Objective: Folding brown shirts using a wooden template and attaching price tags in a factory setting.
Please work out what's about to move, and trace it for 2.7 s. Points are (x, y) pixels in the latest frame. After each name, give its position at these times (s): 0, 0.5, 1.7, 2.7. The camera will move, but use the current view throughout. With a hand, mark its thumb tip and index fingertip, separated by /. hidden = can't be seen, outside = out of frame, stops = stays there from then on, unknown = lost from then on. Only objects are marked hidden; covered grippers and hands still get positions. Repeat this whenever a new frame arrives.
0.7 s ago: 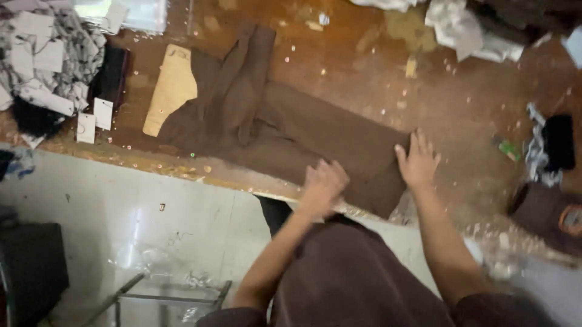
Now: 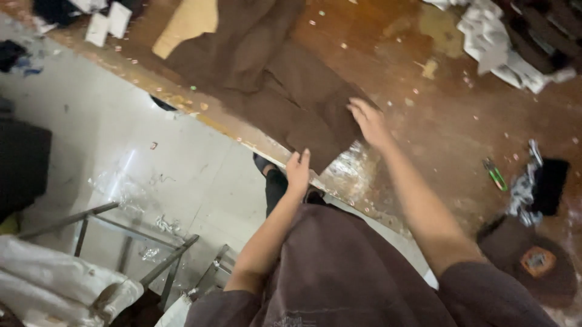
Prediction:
brown shirt: (268, 82) (254, 72) outside (226, 46)
wooden folding template: (189, 23) (189, 23) (238, 59) (297, 103)
left hand: (306, 150)/(302, 153) (308, 164)/(297, 139) (144, 69)/(140, 61) (211, 100)/(206, 98)
right hand: (357, 109)/(350, 100) (330, 114)/(325, 114) outside (300, 109)/(306, 107)

